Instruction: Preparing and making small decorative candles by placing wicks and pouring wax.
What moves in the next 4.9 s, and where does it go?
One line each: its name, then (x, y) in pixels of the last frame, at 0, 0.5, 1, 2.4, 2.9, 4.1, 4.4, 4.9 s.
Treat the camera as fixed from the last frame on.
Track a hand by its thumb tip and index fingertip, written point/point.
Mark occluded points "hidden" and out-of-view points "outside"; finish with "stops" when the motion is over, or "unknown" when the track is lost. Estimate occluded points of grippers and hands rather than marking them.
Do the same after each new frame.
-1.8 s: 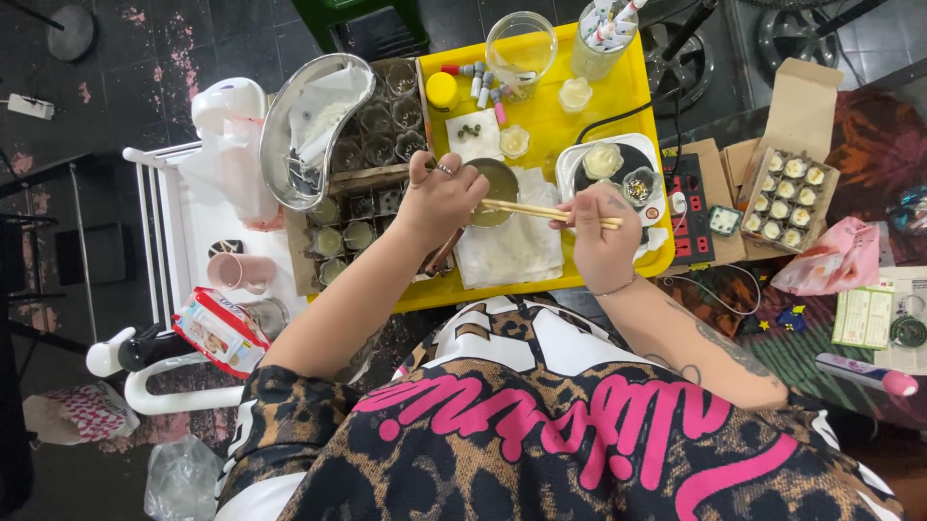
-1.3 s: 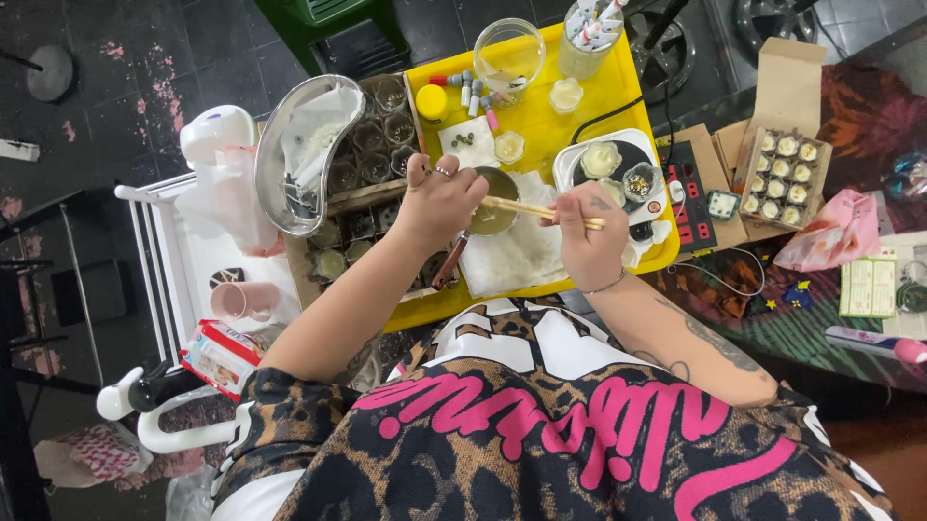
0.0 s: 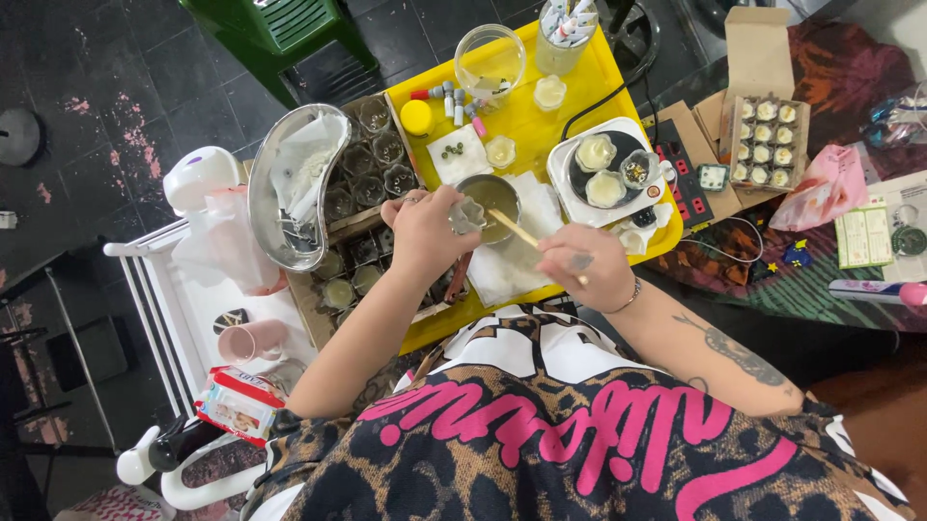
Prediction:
pair of wooden chopsticks: (537, 246) (579, 235) (571, 228) (612, 246) (593, 238) (600, 233) (594, 235) (590, 236)
small flower-shaped glass candle cup: (466, 217) (461, 209) (463, 210) (471, 218) (470, 221) (617, 122) (601, 141) (604, 139)
left hand: (473, 239)/(459, 204) (476, 230)/(452, 203) (481, 230)/(456, 206) (488, 240)/(461, 215) (483, 244)/(464, 212) (626, 143)/(634, 103) (603, 153)/(623, 121) (603, 152)/(621, 120)
right hand: (538, 267)/(546, 261) (624, 233)/(605, 244) (591, 250)/(590, 237) (639, 256)/(638, 247) (621, 244)/(623, 237) (613, 249)/(609, 241) (607, 254)/(601, 243) (603, 254)/(599, 243)

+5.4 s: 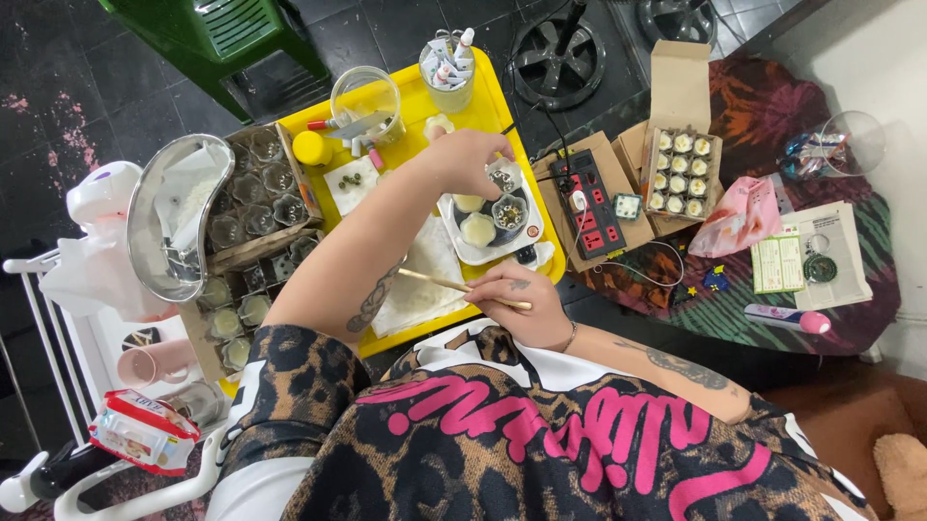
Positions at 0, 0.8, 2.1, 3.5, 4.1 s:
pair of wooden chopsticks: (463, 288) (457, 288) (470, 274) (405, 325) (396, 336)
small flower-shaped glass candle cup: (469, 200) (471, 194) (363, 227) (385, 321) (380, 321)
left hand: (488, 197)/(507, 162) (446, 213)/(469, 167) (384, 249)/(361, 204) (412, 327)/(387, 299) (407, 327)/(385, 300)
right hand: (480, 306)/(470, 297) (479, 307)/(469, 300) (491, 283)/(486, 279) (419, 329)/(407, 324) (407, 346)/(392, 341)

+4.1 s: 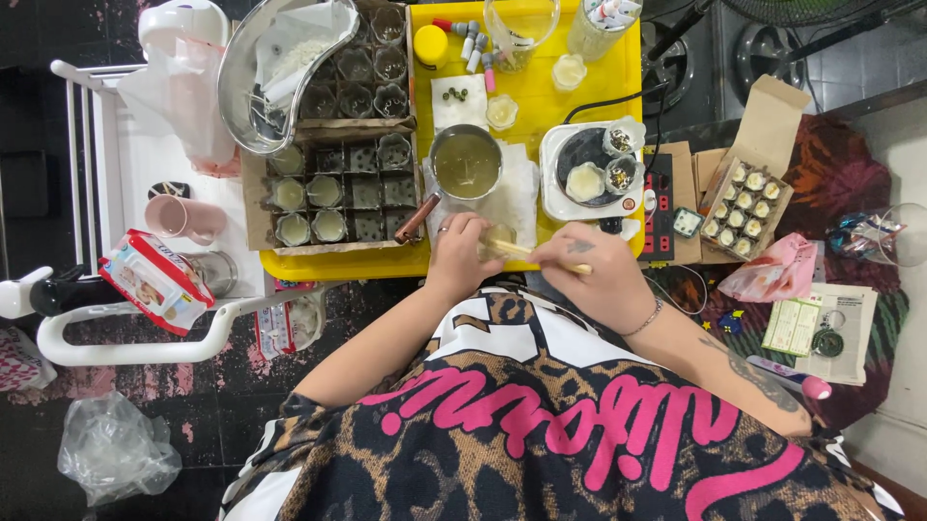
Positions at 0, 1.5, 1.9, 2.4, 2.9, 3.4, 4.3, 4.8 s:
pair of wooden chopsticks: (539, 256) (534, 254) (534, 239) (527, 246) (534, 250) (525, 250) (548, 227) (541, 238)
right hand: (545, 270)/(535, 260) (537, 264)/(527, 254) (536, 241)/(526, 235) (524, 252)/(515, 244) (530, 255)/(521, 247) (520, 260)/(510, 248) (547, 223)/(535, 215) (544, 235)/(532, 229)

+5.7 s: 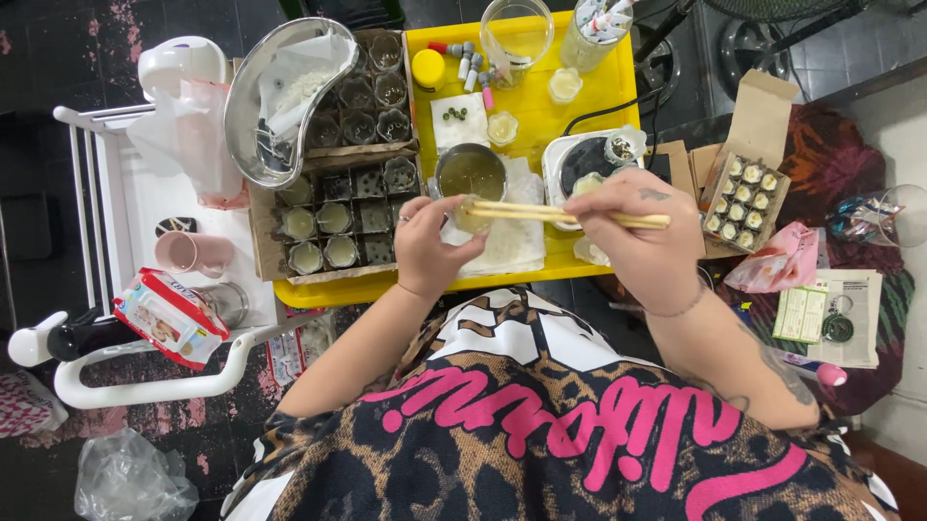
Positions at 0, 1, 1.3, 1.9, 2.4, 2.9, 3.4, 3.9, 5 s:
pair of wooden chopsticks: (566, 214) (541, 193) (540, 191) (545, 179) (551, 179) (552, 186) (550, 185) (557, 193) (538, 194)
small flower-shaped glass candle cup: (471, 214) (457, 194) (455, 192) (460, 181) (453, 180) (457, 191) (451, 186) hidden hidden
left hand: (481, 230)/(461, 202) (441, 200)/(443, 176) (445, 201)/(439, 163) (456, 196)/(454, 167) (444, 195)/(453, 163) (451, 205)/(454, 175) (444, 205)/(440, 165) (447, 187)/(456, 150) (435, 189)/(444, 170)
right hand: (586, 217)/(575, 208) (552, 191)/(546, 183) (553, 191)/(546, 182) (569, 171)/(564, 168) (578, 169)/(572, 167) (573, 178)/(568, 175) (577, 178)/(572, 175) (576, 186)/(572, 181) (554, 193)/(552, 190)

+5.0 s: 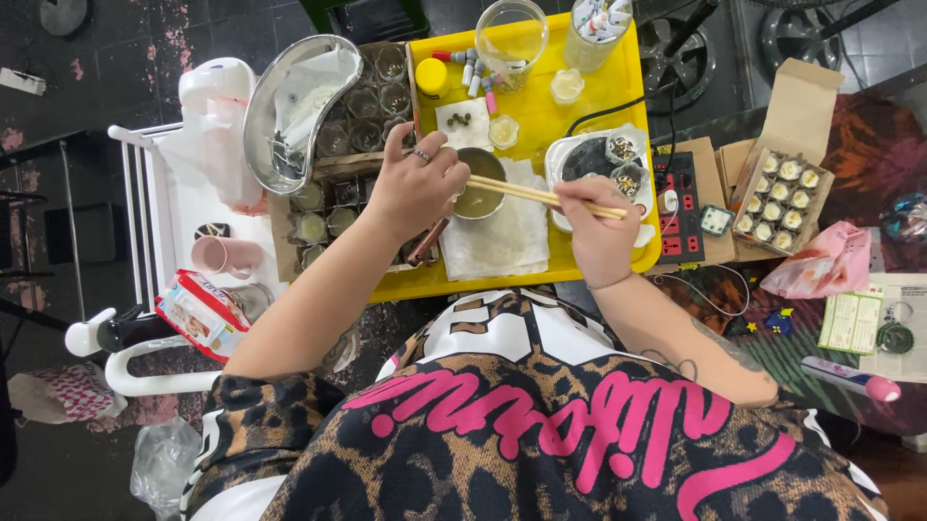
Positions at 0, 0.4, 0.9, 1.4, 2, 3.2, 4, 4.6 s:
left hand: (446, 194)/(453, 176) (452, 191)/(464, 168) (470, 168)/(468, 169) (470, 166)/(468, 171) (461, 165)/(457, 171) (470, 199)/(464, 165) (461, 167)/(465, 172) (471, 161)/(467, 168)

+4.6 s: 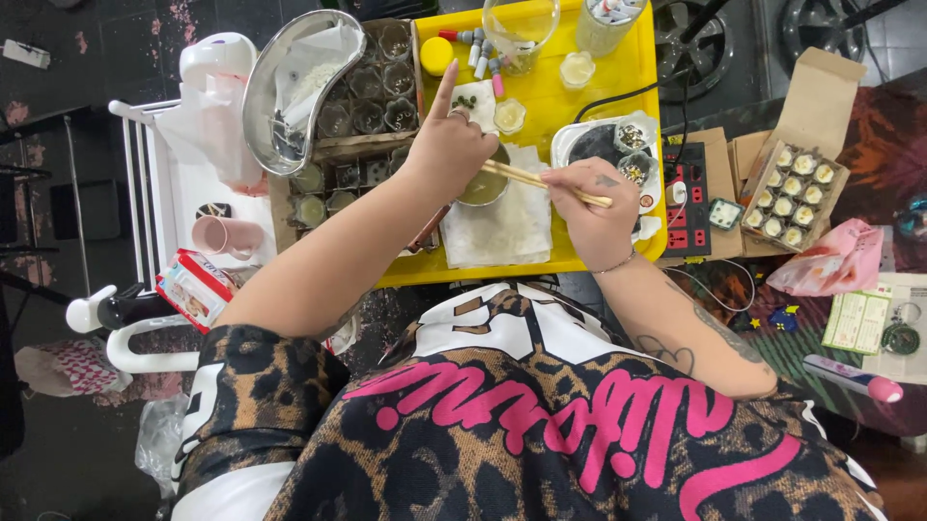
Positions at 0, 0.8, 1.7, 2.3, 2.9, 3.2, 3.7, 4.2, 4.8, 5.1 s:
pair of wooden chopsticks: (546, 182) (545, 185) (546, 186) (551, 175) (545, 175) (550, 164) (561, 208) (573, 238) (677, 298) (690, 307)
small flower-shaped glass candle cup: hidden hidden hidden hidden (464, 173) (468, 178) (467, 173) (465, 170) (609, 160) (632, 157)
left hand: (467, 146)/(463, 153) (466, 150)/(466, 157) (470, 150)/(465, 155) (453, 154)/(463, 153) (460, 192)/(460, 158) (470, 205)/(459, 167) (470, 189)/(469, 159) (473, 190)/(464, 158) (603, 182)/(609, 139) (624, 185)/(636, 143)
right hand: (551, 185)/(546, 174) (555, 189)/(548, 176) (550, 187)/(547, 179) (565, 172)/(559, 166) (555, 177)/(547, 164) (561, 162)/(558, 151) (566, 227)/(569, 202) (582, 250)/(584, 232) (694, 310)/(702, 298) (705, 317)/(712, 310)

